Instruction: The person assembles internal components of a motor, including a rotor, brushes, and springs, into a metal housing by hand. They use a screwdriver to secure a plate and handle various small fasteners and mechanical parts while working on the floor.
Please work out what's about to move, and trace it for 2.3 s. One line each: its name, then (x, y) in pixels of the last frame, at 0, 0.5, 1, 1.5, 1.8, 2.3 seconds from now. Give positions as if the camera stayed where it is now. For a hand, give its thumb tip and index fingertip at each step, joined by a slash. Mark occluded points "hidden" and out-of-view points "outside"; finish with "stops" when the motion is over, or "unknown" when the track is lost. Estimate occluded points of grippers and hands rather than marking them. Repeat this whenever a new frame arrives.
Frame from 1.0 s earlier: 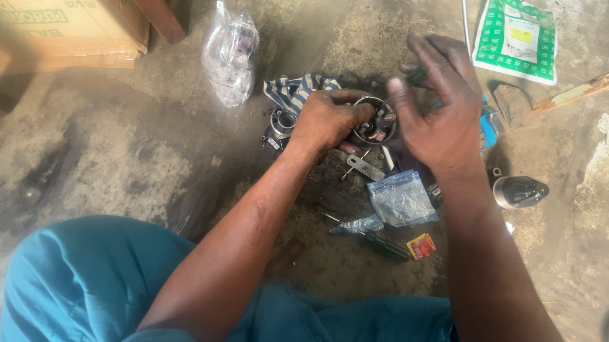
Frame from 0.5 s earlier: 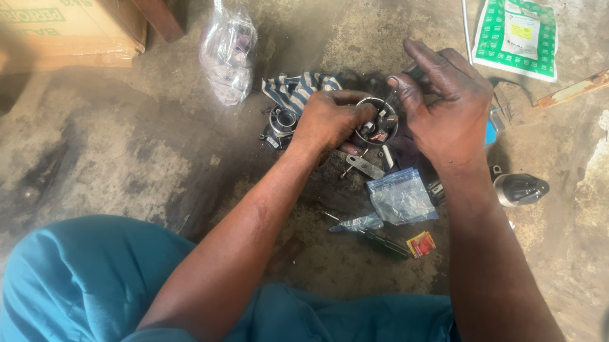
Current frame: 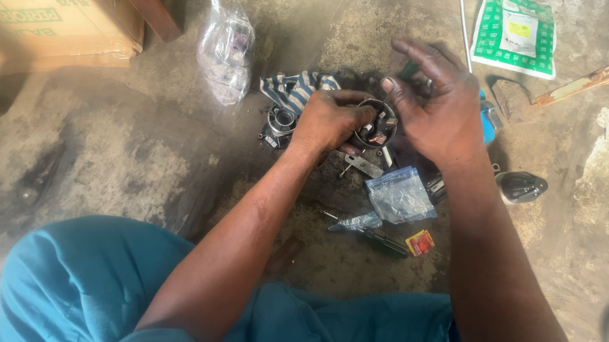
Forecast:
right hand: (388, 84)/(395, 42) (394, 78)/(407, 44) (397, 75)/(404, 43) (403, 80)/(410, 32) (389, 80)/(399, 47) (382, 85)/(393, 48)

